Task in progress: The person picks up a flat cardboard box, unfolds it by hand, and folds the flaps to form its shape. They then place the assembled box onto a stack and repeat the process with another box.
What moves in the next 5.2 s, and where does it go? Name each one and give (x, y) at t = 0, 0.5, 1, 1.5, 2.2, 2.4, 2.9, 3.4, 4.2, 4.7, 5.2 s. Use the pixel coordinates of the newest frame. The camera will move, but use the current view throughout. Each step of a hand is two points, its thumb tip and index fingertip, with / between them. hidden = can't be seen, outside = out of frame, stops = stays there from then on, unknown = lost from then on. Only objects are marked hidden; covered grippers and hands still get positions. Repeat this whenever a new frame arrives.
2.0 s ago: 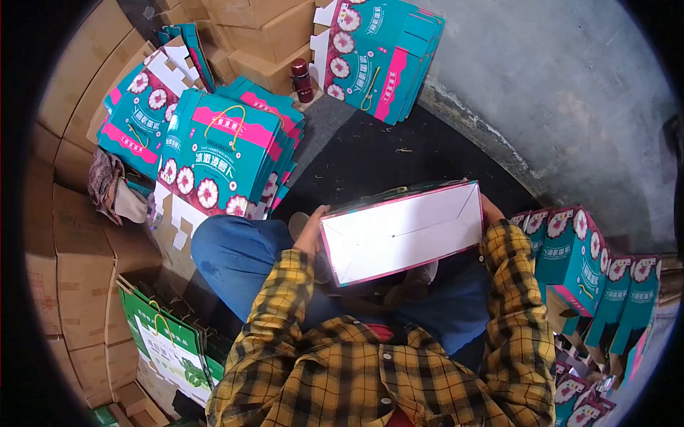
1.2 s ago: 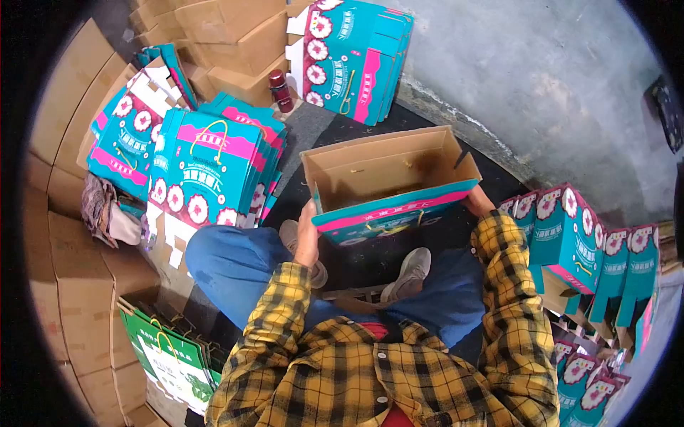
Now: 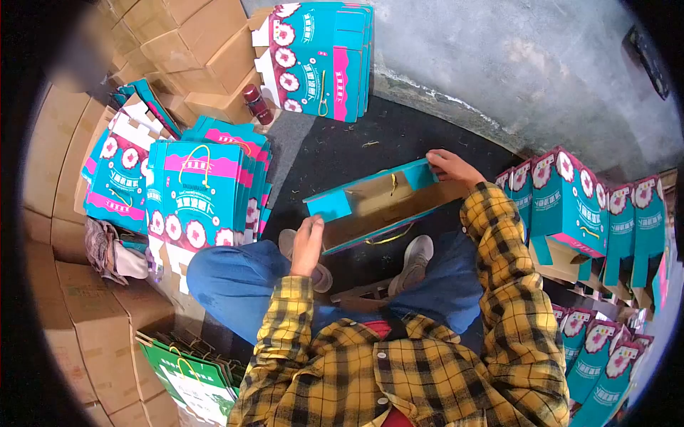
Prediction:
teal and pink gift box: (379, 205) (377, 204) (380, 205) (376, 206) (380, 180) (428, 138) (582, 204) (579, 197) (572, 200) (593, 199) (594, 187)
left hand: (319, 218)/(316, 214) (319, 216)/(319, 205) (338, 230)/(317, 211) (330, 221)/(321, 212) (335, 210)/(327, 202) (366, 198)/(357, 179) (573, 236)/(579, 199) (572, 233)/(582, 203) unknown
right hand: (430, 148)/(428, 152) (425, 189)/(424, 156) (445, 156)/(459, 155) (434, 204)/(429, 176) (434, 158)/(444, 144) (538, 159)/(546, 136) (630, 264)/(626, 259) (616, 260)/(614, 266) (606, 266)/(602, 261) (601, 269)/(599, 265) (601, 286)/(609, 285)

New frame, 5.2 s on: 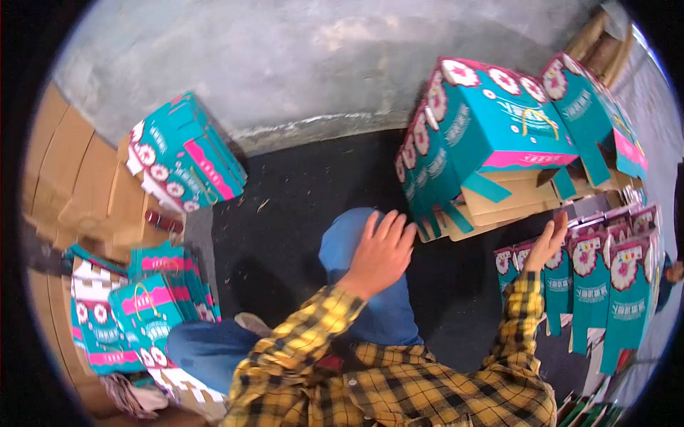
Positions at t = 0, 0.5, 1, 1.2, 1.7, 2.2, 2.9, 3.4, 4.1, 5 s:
teal and pink gift box: (150, 326) (150, 326) (150, 326) (129, 374) (123, 380) (128, 372) (92, 363) (200, 269) (237, 264) (267, 246)
left hand: (409, 250)/(416, 223) (222, 362)/(212, 348) (211, 365)/(214, 361) (205, 359)/(208, 356) (197, 368)/(203, 363) (204, 366)/(205, 360) (136, 369)/(150, 372) (158, 296)/(155, 286) (174, 286)/(171, 274) (260, 263)/(223, 237)
right hand: (552, 219)/(563, 210) (328, 255)/(321, 233) (309, 240)/(309, 226) (304, 245)/(303, 231) (302, 248)/(300, 235) (309, 244)/(307, 232) (312, 243)/(311, 229) (311, 229)/(305, 216) (265, 250)/(269, 239) (255, 209)/(254, 214)

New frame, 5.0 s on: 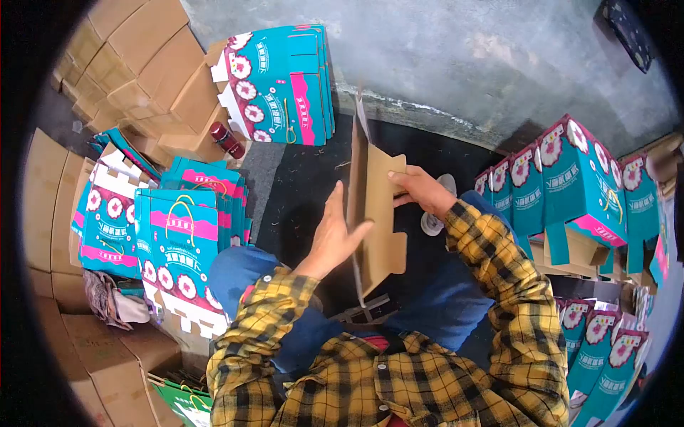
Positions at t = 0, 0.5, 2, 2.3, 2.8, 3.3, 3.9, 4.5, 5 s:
teal and pink gift box: (374, 208) (414, 160) (400, 172) (390, 165) (360, 166) (358, 166) (361, 170) (373, 213) (350, 152)
left hand: (368, 223)/(336, 181) (350, 231)/(363, 188) (420, 251)/(410, 217) (390, 246)/(394, 212) (332, 216)/(333, 201) (349, 215)/(338, 185) (329, 195)/(309, 169) (291, 203)/(311, 210) (264, 197)/(278, 187)
right hand: (389, 169)/(378, 172) (459, 120)/(450, 127) (434, 133)/(431, 140) (446, 119)/(440, 127) (421, 141)/(428, 151) (393, 186)/(382, 158) (395, 178)/(393, 154) (428, 153)/(418, 169) (450, 129)/(432, 133)

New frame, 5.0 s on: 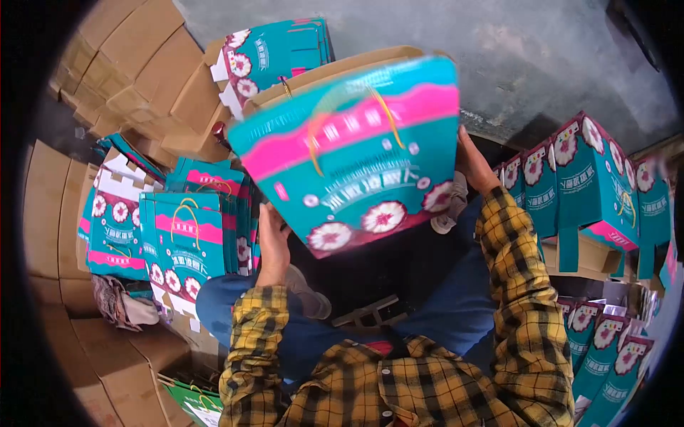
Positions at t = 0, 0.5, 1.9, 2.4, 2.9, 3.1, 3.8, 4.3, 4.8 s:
teal and pink gift box: (353, 155) (377, 219) (374, 223) (375, 225) (383, 224) (387, 224) (597, 163) (626, 200) (643, 230)
left hand: (264, 205)/(280, 192) (293, 230)/(296, 222) (315, 238)/(312, 232) (336, 255)/(314, 240) (315, 238)/(322, 245) (331, 242)/(331, 247) (484, 207)/(483, 197) (618, 229)/(629, 185) (606, 242)/(625, 207)
right hand: (461, 127)/(441, 131) (432, 174)/(431, 177) (421, 205)/(417, 170) (425, 191)/(436, 175) (433, 204)/(445, 185) (425, 202)/(432, 199) (630, 250)/(654, 230) (654, 260)/(650, 251) (568, 314)/(563, 313)

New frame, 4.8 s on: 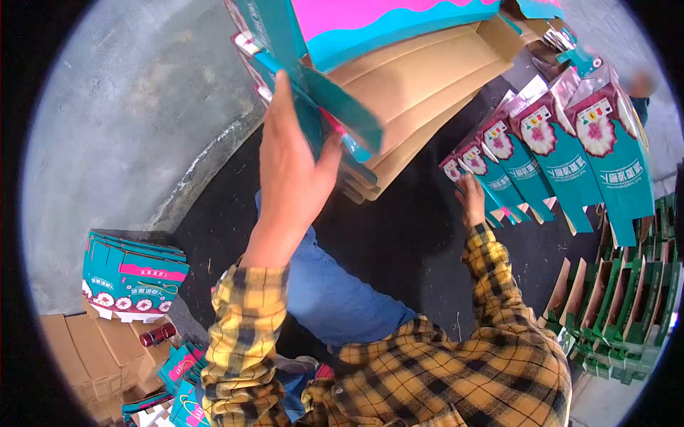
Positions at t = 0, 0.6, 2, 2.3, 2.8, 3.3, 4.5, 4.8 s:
teal and pink gift box: (369, 101) (369, 101) (369, 101) (369, 101) (369, 101) (393, 96) (410, 194) (467, 245)
teal and pink gift box: (374, 27) (432, 52) (432, 52) (432, 52) (432, 52) (399, 56) (453, 162) (552, 257)
stack of assembled teal boxes: (379, 133) (379, 133) (379, 133) (379, 133) (379, 133) (371, 132) (394, 207) (441, 243)
left hand: (333, 130)/(282, 72) (314, 251)/(297, 226) (320, 270)/(304, 250) (320, 277)/(305, 257) (312, 279)/(295, 260) (283, 292)/(266, 273) (280, 290)/(265, 272) (289, 291)/(274, 274)
right hand: (469, 171)/(468, 168) (561, 220)/(564, 219) (615, 189)/(611, 181) (615, 189)/(609, 181) (585, 223)/(579, 225) (402, 171)/(383, 173) (424, 254)/(412, 254) (418, 279)/(409, 279)

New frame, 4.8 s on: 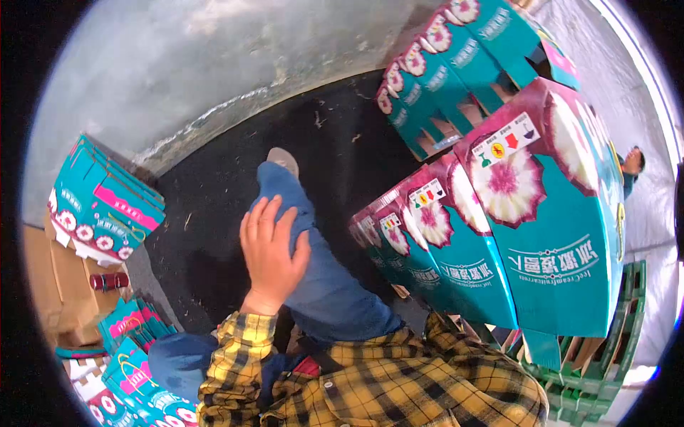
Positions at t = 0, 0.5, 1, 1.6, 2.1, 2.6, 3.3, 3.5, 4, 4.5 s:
teal and pink gift box: (460, 240) (484, 248) (488, 250) (487, 216) (494, 218) (495, 225) (506, 234) (510, 235) (372, 283) hidden
teal and pink gift box: (550, 213) (565, 210) (562, 210) (550, 197) (556, 203) (555, 211) (572, 233) (573, 232) (423, 284) hidden
stack of assembled teal boxes: (427, 246) (446, 250) (450, 253) (446, 214) (450, 210) (445, 217) (451, 235) (455, 236) (282, 304) (282, 304)
left hand: (301, 233)/(293, 209) (305, 224)/(300, 202) (312, 225)/(306, 202) (306, 219)/(298, 194) (298, 222)/(292, 199) (268, 240)/(261, 217) (219, 258)/(216, 240) (216, 257)/(213, 239) (240, 255)/(213, 225) (157, 385)/(157, 380)
right hand: (396, 280)/(386, 280) (396, 277)/(387, 276) (388, 293)/(386, 290) (374, 258)/(382, 248) (389, 257)/(395, 246) (402, 245)/(404, 240) (414, 234)/(417, 241) (417, 232)/(419, 241) (331, 206)/(328, 200) (177, 252)/(166, 245)

